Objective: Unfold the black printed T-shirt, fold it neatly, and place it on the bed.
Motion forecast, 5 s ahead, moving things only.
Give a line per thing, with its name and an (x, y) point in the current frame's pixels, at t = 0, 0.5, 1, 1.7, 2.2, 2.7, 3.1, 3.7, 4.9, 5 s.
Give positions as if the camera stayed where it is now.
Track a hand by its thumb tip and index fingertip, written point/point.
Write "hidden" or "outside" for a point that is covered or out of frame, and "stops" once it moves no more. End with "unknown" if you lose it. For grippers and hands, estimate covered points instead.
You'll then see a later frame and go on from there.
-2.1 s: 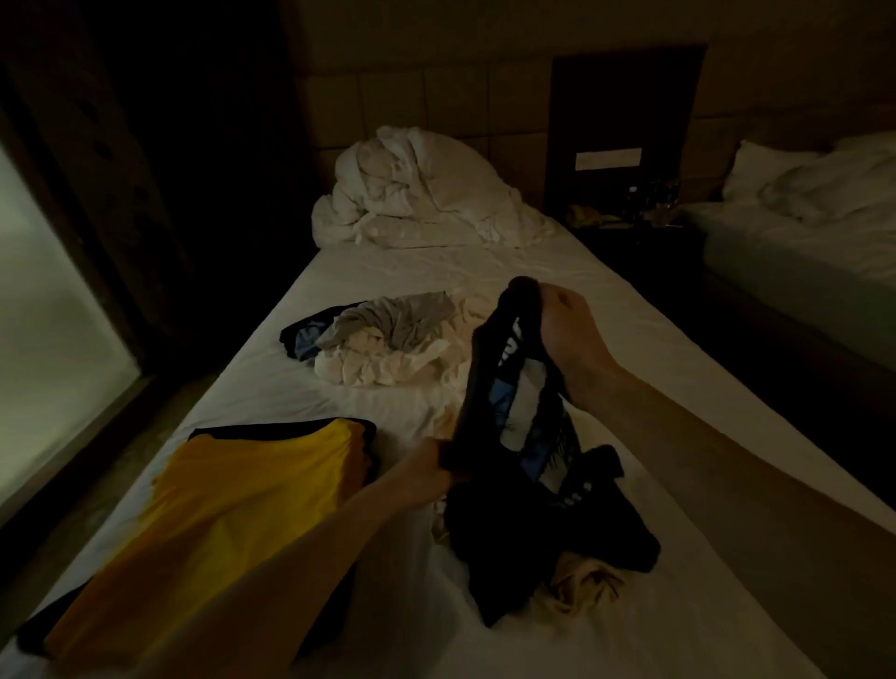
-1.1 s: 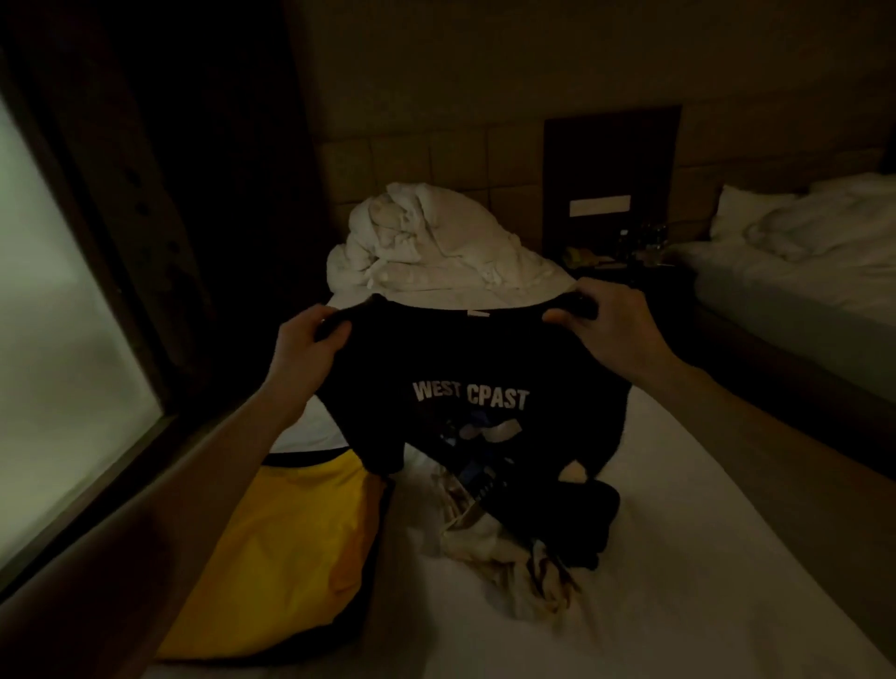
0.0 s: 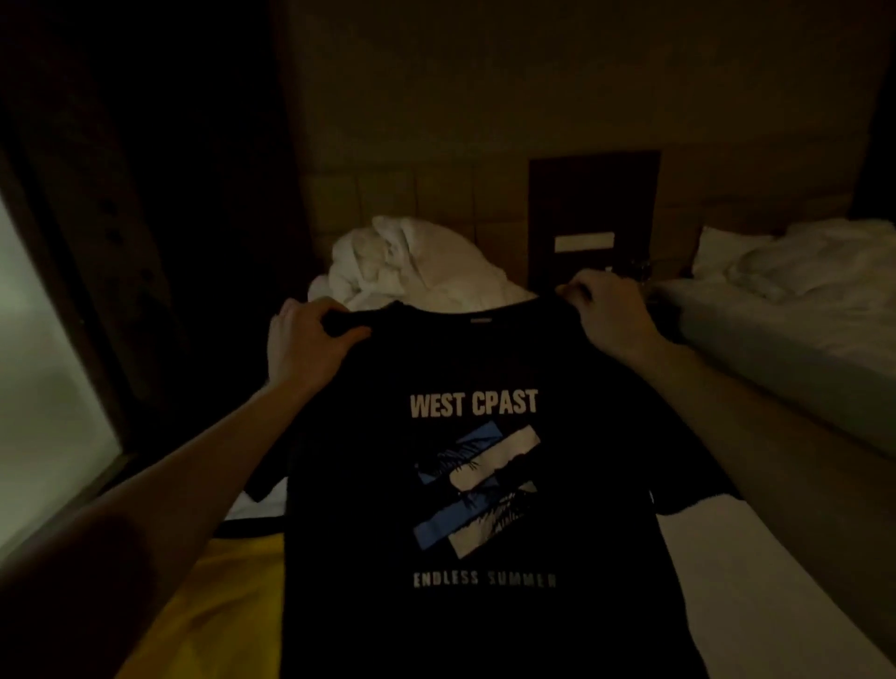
black printed T-shirt: (476, 504) (479, 570) (485, 564) (486, 592) outside outside outside (477, 613) (465, 493) (464, 497)
left hand: (375, 329)/(354, 322) (370, 481)/(357, 477) (377, 460)/(364, 461) (398, 540)/(385, 550) outside outside outside (389, 575)/(391, 560) (379, 442)/(377, 449) (369, 440)/(364, 450)
right hand: (558, 289)/(565, 306) (490, 497)/(494, 490) (590, 485)/(605, 468) (473, 482)/(480, 469) outside outside outside (569, 534)/(573, 532) (517, 423)/(516, 422) (525, 415)/(524, 414)

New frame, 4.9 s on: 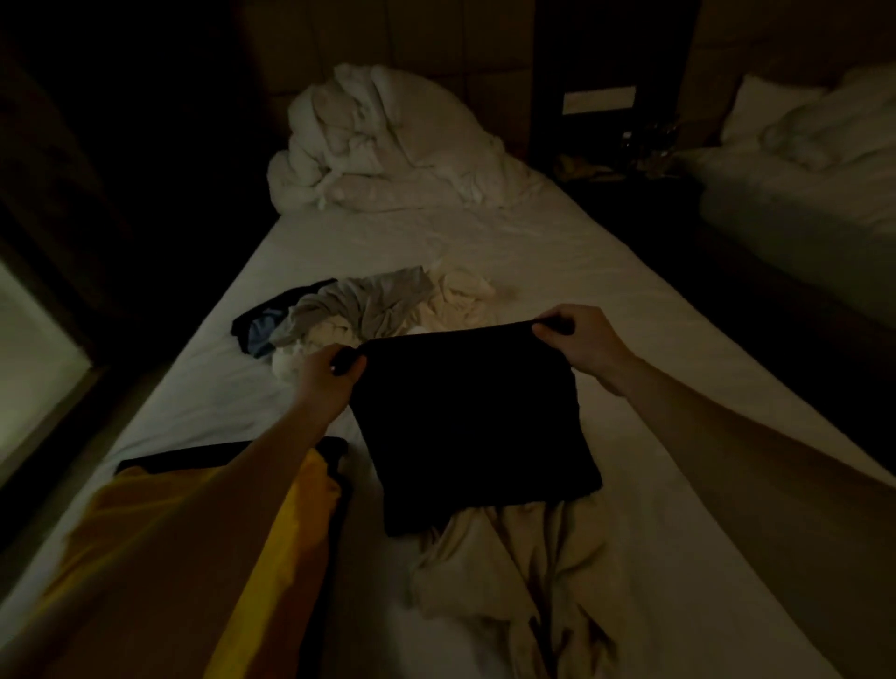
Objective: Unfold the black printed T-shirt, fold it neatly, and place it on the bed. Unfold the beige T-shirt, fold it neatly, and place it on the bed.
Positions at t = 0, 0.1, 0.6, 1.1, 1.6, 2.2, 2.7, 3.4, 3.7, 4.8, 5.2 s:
black printed T-shirt: (476, 423) (481, 450) hidden outside (146, 598) (124, 676) (89, 624) stops
beige T-shirt: (525, 574) (525, 574) (525, 574) (525, 574) (525, 574) (519, 529) (501, 502) (561, 482) (553, 560) (482, 473) (419, 503)
left hand: (360, 356)/(358, 364) (344, 357)/(339, 369) outside outside (123, 488)/(118, 480) (273, 497)/(268, 468) (482, 568)/(470, 567) (475, 559)/(480, 543) (464, 568)/(454, 552) (370, 417)/(390, 416) (354, 375)/(391, 388)
right hand: (536, 326)/(535, 325) (553, 316)/(551, 316) (499, 364)/(483, 321) (187, 451)/(198, 445) (288, 444)/(298, 441) (415, 476)/(419, 473) (534, 537)/(530, 542) (613, 445)/(589, 464) (579, 547)/(582, 589) (611, 378)/(585, 397) (472, 495)/(485, 411)

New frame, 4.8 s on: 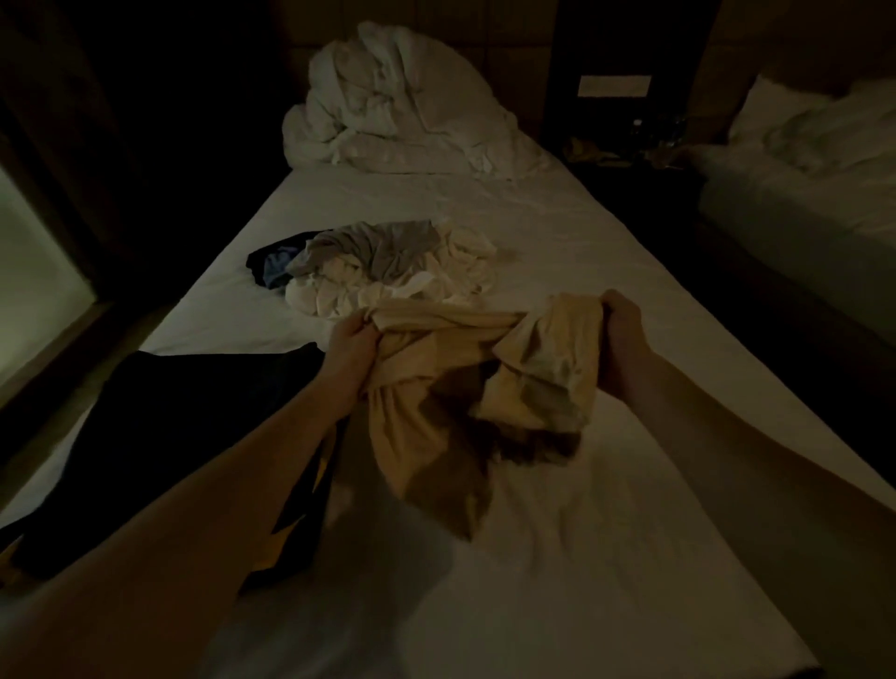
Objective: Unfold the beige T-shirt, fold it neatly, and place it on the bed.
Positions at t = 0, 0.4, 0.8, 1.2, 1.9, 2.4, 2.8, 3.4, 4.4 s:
beige T-shirt: (473, 392) (417, 406) (439, 402) (475, 410) (456, 416) (427, 422) (401, 422) (476, 375) (613, 413)
left hand: (385, 315)/(403, 315) (377, 272)/(407, 284) (356, 351)/(333, 332) (516, 340)/(526, 325) (437, 311)/(433, 321) (396, 346)/(397, 306) (394, 326)/(399, 336) (423, 306)/(399, 291) outside
right hand: (592, 298)/(569, 312) (465, 390)/(482, 328) (547, 348)/(539, 355) (537, 256)/(486, 322) (525, 313)/(528, 333) (563, 339)/(545, 350) (469, 422)/(478, 411) (595, 206)/(616, 238) unknown

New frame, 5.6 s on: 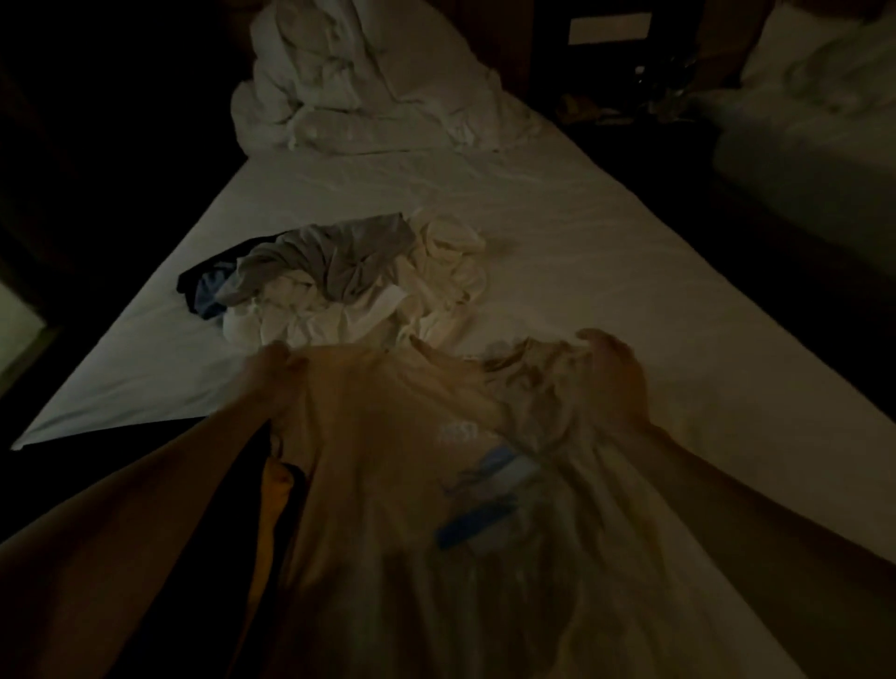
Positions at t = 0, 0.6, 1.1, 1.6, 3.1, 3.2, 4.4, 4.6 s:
beige T-shirt: (469, 518) (475, 532) (495, 584) (482, 567) (493, 525) (493, 516) (498, 440) (495, 421)
left hand: (303, 359)/(292, 362) (431, 385)/(426, 362) (400, 488)/(376, 442) outside outside outside (385, 371)/(382, 364) (347, 366)/(336, 369)
right hand: (581, 364)/(589, 335) (653, 348)/(671, 346) (502, 443)/(497, 426) outside outside outside (561, 330)/(567, 343) (605, 308)/(619, 334)

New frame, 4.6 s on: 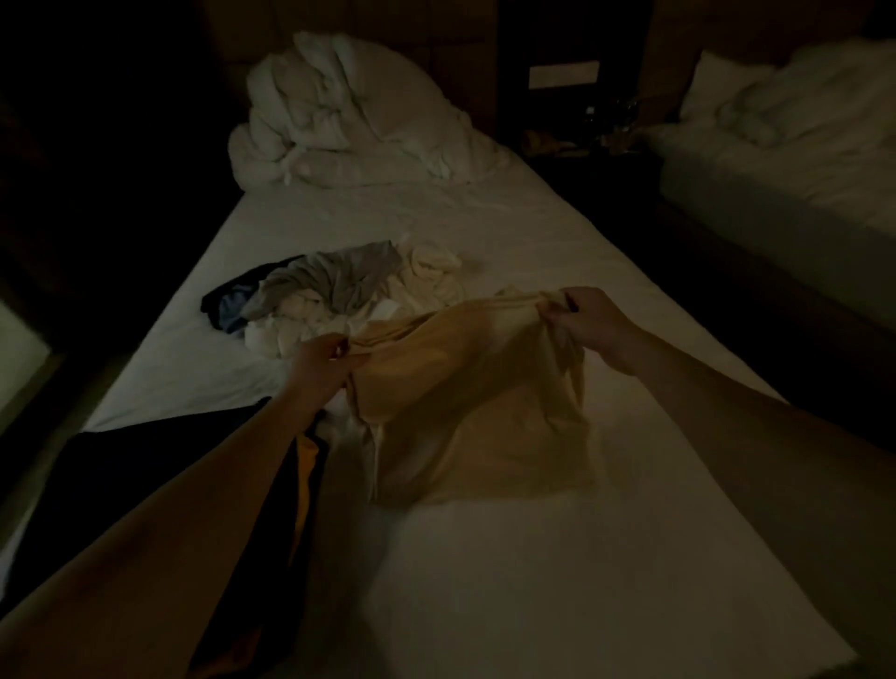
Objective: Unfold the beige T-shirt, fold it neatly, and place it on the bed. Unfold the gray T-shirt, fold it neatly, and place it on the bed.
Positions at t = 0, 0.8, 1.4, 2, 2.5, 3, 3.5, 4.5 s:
beige T-shirt: (473, 403) hidden outside (84, 568) (77, 623) stops
gray T-shirt: (333, 276) (333, 276) (333, 276) (333, 276) (333, 276) (333, 276) (328, 279) (510, 490)
left hand: (360, 353)/(352, 356) outside (2, 453)/outside (84, 462)/(73, 434) (277, 403)/(266, 360) (333, 340)/(312, 316) (320, 331)/(305, 315) (464, 442)/(436, 392)
right hand: (538, 304)/(551, 322) (343, 332)/(340, 326) (251, 394)/(267, 399) (287, 404)/(300, 399) (404, 374)/(413, 334) (379, 311)/(378, 283) (369, 296)/(360, 282) (488, 367)/(514, 352)

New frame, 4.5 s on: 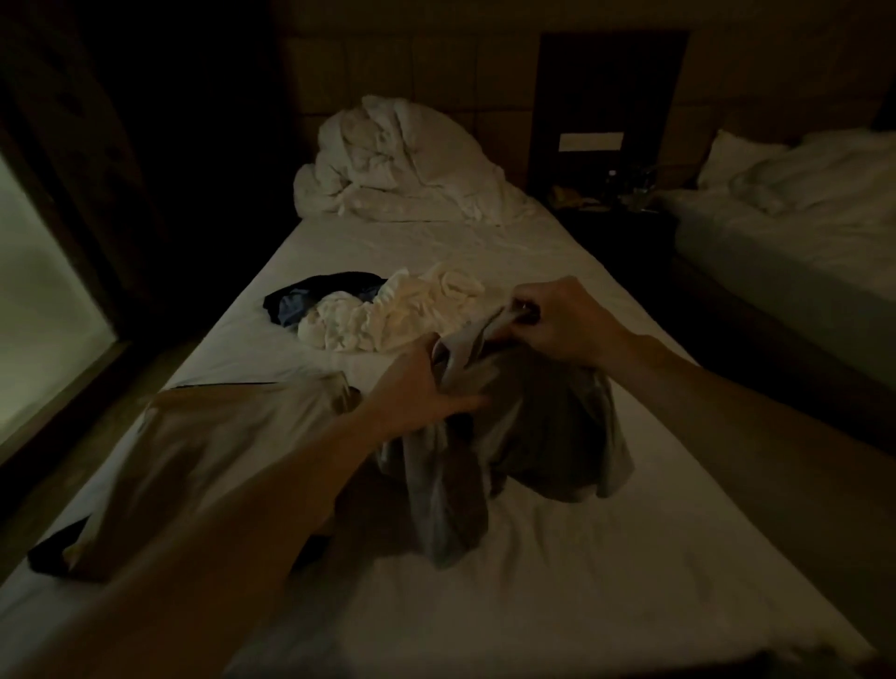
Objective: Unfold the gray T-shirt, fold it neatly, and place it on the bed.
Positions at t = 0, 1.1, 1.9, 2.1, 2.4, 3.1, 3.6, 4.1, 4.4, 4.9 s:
gray T-shirt: (504, 427) (449, 422) (476, 403) (454, 425) (438, 429) (440, 396) (476, 366) (559, 374) (535, 405) (472, 393)
left hand: (474, 390)/(457, 355) (436, 298)/(449, 301) (376, 350)/(386, 357) (371, 339)/(382, 338) (369, 333)/(382, 326) (337, 337)/(337, 307) (315, 227)/(327, 205) outside outside (387, 216)/(378, 232)
right hand: (495, 333)/(514, 325) (437, 380)/(450, 287) (499, 353)/(498, 337) (477, 424)/(474, 353) (428, 395)/(419, 383) (499, 320)/(507, 293) (598, 266)/(612, 257) outside outside (544, 232)/(568, 228)

